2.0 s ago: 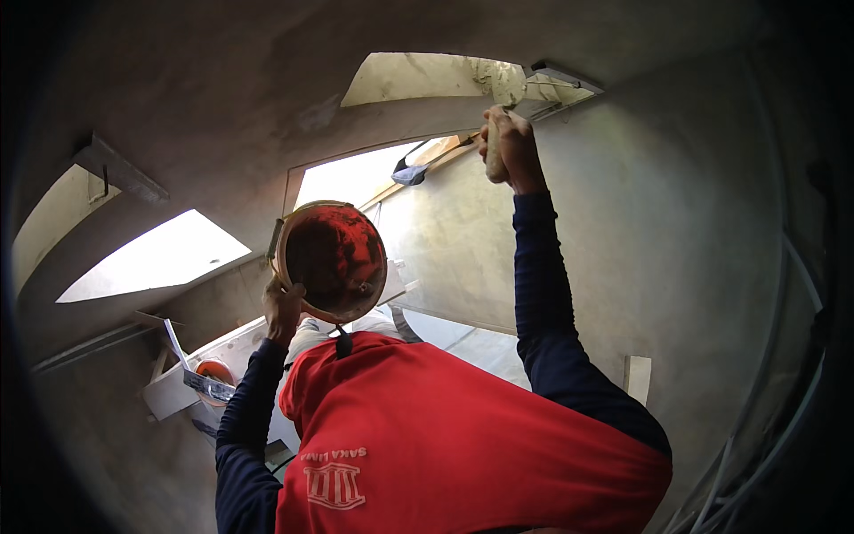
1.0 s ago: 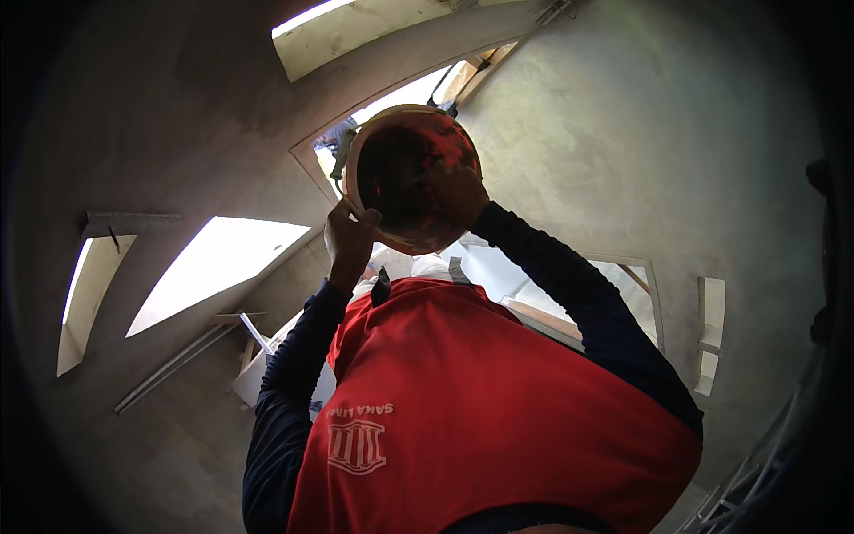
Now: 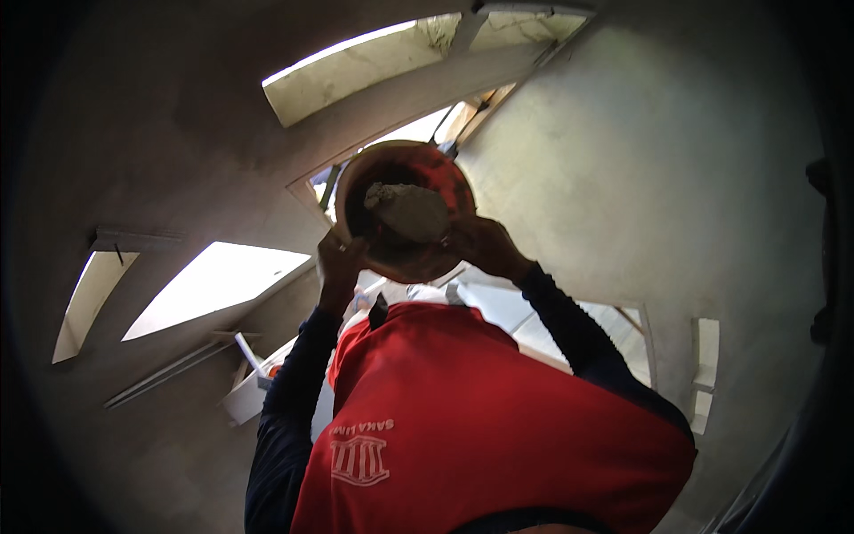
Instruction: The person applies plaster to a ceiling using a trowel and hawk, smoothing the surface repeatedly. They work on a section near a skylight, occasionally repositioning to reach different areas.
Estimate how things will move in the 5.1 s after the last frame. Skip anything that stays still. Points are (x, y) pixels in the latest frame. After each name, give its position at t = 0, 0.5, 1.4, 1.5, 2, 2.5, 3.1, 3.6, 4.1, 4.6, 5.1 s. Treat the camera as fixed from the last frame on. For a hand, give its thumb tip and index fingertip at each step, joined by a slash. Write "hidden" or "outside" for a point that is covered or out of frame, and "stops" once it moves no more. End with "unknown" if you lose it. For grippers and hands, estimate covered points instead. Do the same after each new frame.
orange plaster bucket: (404, 211) (373, 237) (351, 256) (351, 257) (339, 265) (349, 261) (363, 260) (384, 247) (440, 250) (471, 245) (432, 255)
plastering trowel with wooden handle: (430, 223) (469, 89) (452, 63) (455, 63) (480, 94) (458, 62) (456, 79) (468, 210) (437, 251) (467, 246) (483, 316)
left hand: (362, 240)/(359, 235) (343, 271)/(339, 268) (326, 289)/(326, 283) (326, 291)/(326, 285) (319, 301)/(318, 299) (321, 296)/(321, 291) (334, 289)/(333, 284) (348, 273)/(347, 271) (395, 263)/(392, 260) (421, 249)/(421, 243) (407, 250)/(405, 250)
right hand: (451, 247)/(447, 236) (457, 111)/(454, 119) (440, 74)/(443, 86) (445, 71)/(446, 86) (468, 105)/(468, 119) (447, 68)/(445, 79) (441, 89)/(440, 99) (471, 234)/(471, 248) (443, 263)/(445, 249) (473, 259)/(474, 244) (483, 330)/(491, 323)

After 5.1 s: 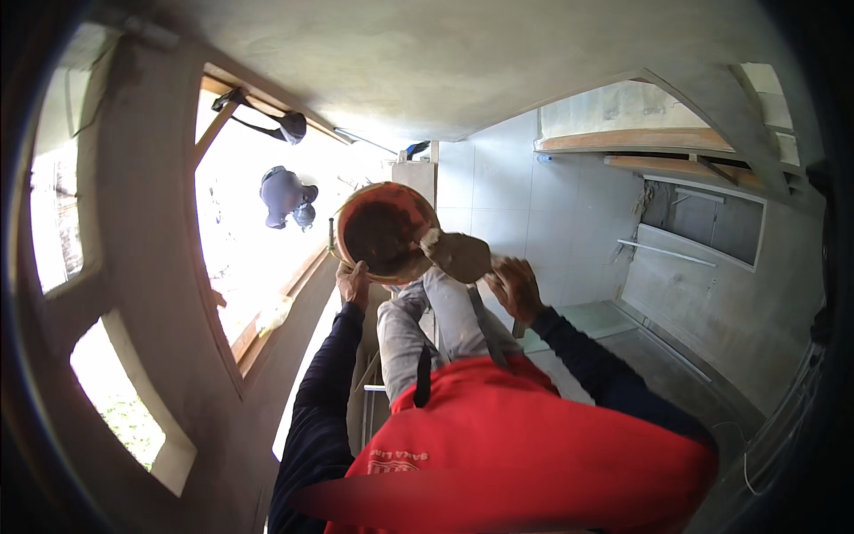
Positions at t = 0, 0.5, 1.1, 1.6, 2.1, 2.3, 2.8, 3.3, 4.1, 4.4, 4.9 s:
orange plaster bucket: (386, 232) (426, 198) (404, 208) (383, 283) stops
plastering trowel with wooden handle: (478, 267) (501, 267) (459, 231) (240, 301) (135, 364) (135, 355) (137, 352) (127, 355) (116, 362) (113, 357) (113, 366)
left hand: (362, 264)/(362, 262) (403, 209)/(401, 208) (385, 227)/(381, 221) (172, 413)/(147, 419) (131, 369)/(126, 359) (122, 351)/(117, 352) (117, 329)/(112, 328) (116, 306)/(107, 312) (108, 319)/(102, 307) (124, 332)/(121, 320) (132, 347)/(133, 343)
right hand: (491, 280)/(491, 267) (500, 277)/(504, 271) (457, 251)/(467, 248) (293, 347)/(285, 325) (161, 379)/(171, 353) (157, 364)/(168, 344) (166, 356)/(178, 334) (142, 356)/(148, 339) (125, 366)/(127, 345) (120, 363)/(123, 340) (120, 372)/(124, 355)

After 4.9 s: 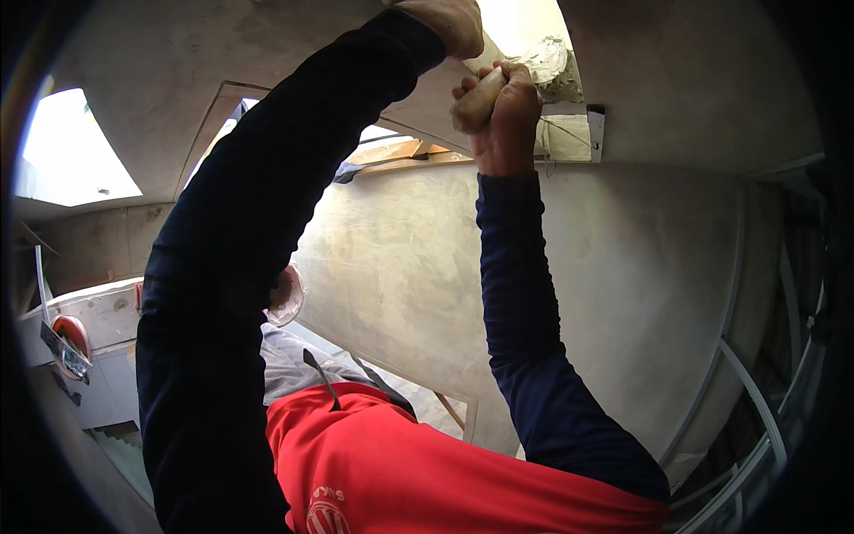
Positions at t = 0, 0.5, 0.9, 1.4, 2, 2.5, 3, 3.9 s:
plastering trowel with wooden handle: (520, 75) (524, 80) (543, 122) (523, 116) (528, 139) (534, 113) (526, 107) (523, 105)
left hand: (445, 33)/(427, 18) (441, 33)/(422, 20) (460, 32)/(433, 22) (460, 32)/outside unknown
right hand: (510, 67)/(492, 68) (517, 67)/(498, 73) (538, 124)/(518, 120) (510, 114)/(495, 126) (508, 143)/(492, 144) (534, 112)/(520, 119) (518, 103)/(503, 115) (515, 104)/(506, 113)

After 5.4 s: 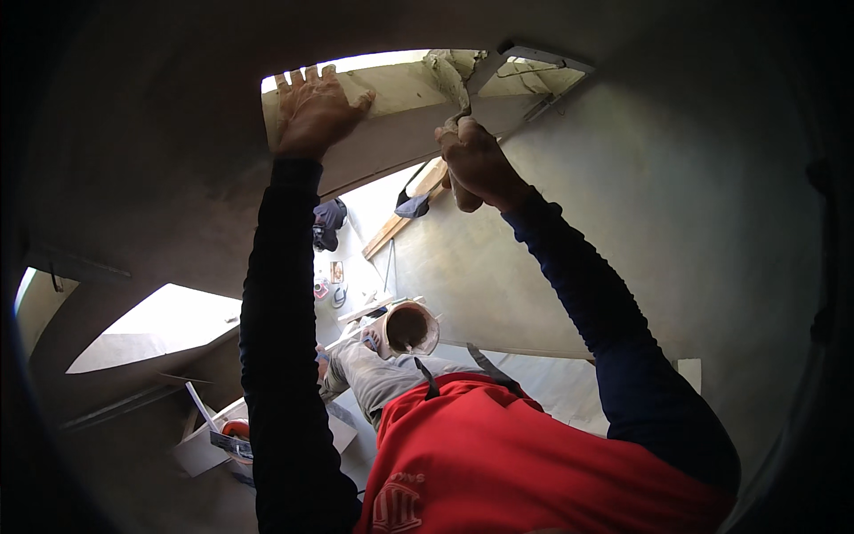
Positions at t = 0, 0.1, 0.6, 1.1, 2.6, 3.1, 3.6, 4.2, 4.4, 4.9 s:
plastering trowel with wooden handle: (462, 112) (469, 109) (482, 124) (493, 116) (516, 106) (495, 138) (497, 121) (522, 139) (498, 138) (481, 105)
left hand: (368, 97)/(324, 63) (368, 97)/(323, 63) (368, 97)/(322, 64) (367, 101)/(323, 70) (371, 104)/(328, 84) (370, 102)/(326, 85) (382, 102)/(337, 92) (385, 100)/(348, 109) (384, 101)/(347, 110) (382, 99)/(343, 98)
right hand: (431, 140)/(439, 125) (441, 141)/(447, 136) (463, 150)/(467, 154) (495, 148)/(497, 157) (520, 138)/(521, 135) (485, 190)/(490, 189) (467, 168)/(474, 145) (501, 167)/(499, 183) (468, 181)/(483, 173) (458, 143)/(468, 134)

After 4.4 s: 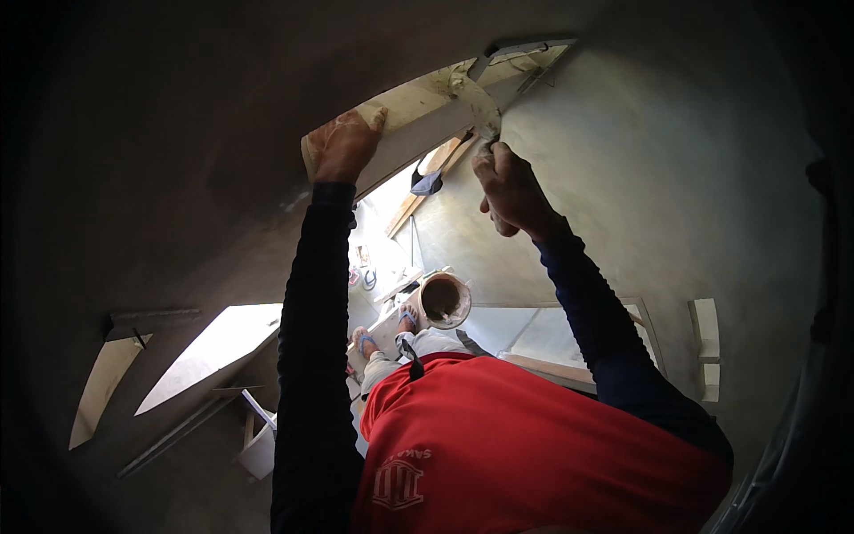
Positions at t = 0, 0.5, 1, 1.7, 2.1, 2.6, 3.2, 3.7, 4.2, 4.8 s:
plastering trowel with wooden handle: (490, 131) (470, 102) (457, 94) (456, 103) (461, 116) (453, 116) (452, 103) (448, 98) (446, 100) (444, 113)
left hand: (386, 113)/(355, 124) (384, 112)/(349, 114) (382, 113)/(337, 103) (379, 114)/(341, 108) (382, 111)/(354, 113) (384, 99)/(354, 98) (400, 84)/(404, 84) (396, 82)/(395, 78) (381, 93)/(368, 76) (383, 86)/(381, 81)
right hand: (470, 172)/(482, 162) (456, 138)/(463, 129) (438, 124)/(446, 120) (441, 138)/(458, 115) (452, 132)/(465, 142) (449, 122)/(460, 137) (449, 104)/(455, 111) (439, 91)/(444, 98) (440, 97)/(444, 102) (441, 116)/(446, 119)

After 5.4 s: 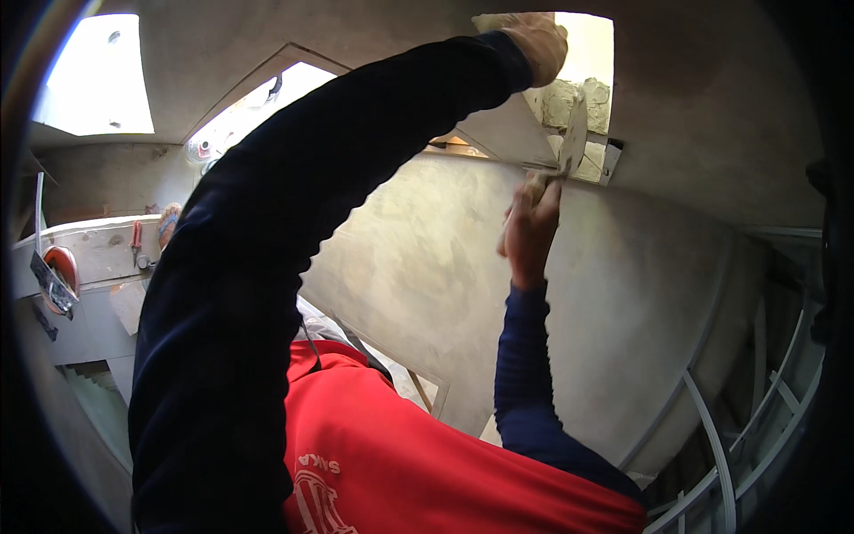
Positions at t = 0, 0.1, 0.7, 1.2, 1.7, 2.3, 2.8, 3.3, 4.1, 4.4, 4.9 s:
plastering trowel with wooden handle: (564, 166) (554, 198) (481, 293) (463, 277) (447, 274) (421, 299) (423, 300) (447, 289) (542, 167) (538, 160) (563, 176)
left hand: (541, 54)/(552, 33) (553, 56)/(568, 36) (550, 70)/(554, 62) (529, 66)/(527, 58) (479, 190)/(534, 186) (426, 250)/(476, 267) (414, 253)/(465, 275) (413, 249)/(468, 259) (500, 84)/(505, 33) (499, 87)/(492, 31) (503, 91)/(500, 32)
right hand: (522, 187)/(527, 183) (511, 219)/(516, 214) (454, 304)/(454, 301) (437, 291)/(435, 288) (422, 294)/(425, 287) (391, 310)/(397, 313) (394, 309)/(398, 315) (421, 298)/(421, 298) (510, 180)/(514, 185) (507, 159)/(509, 170) (539, 171)/(524, 179)

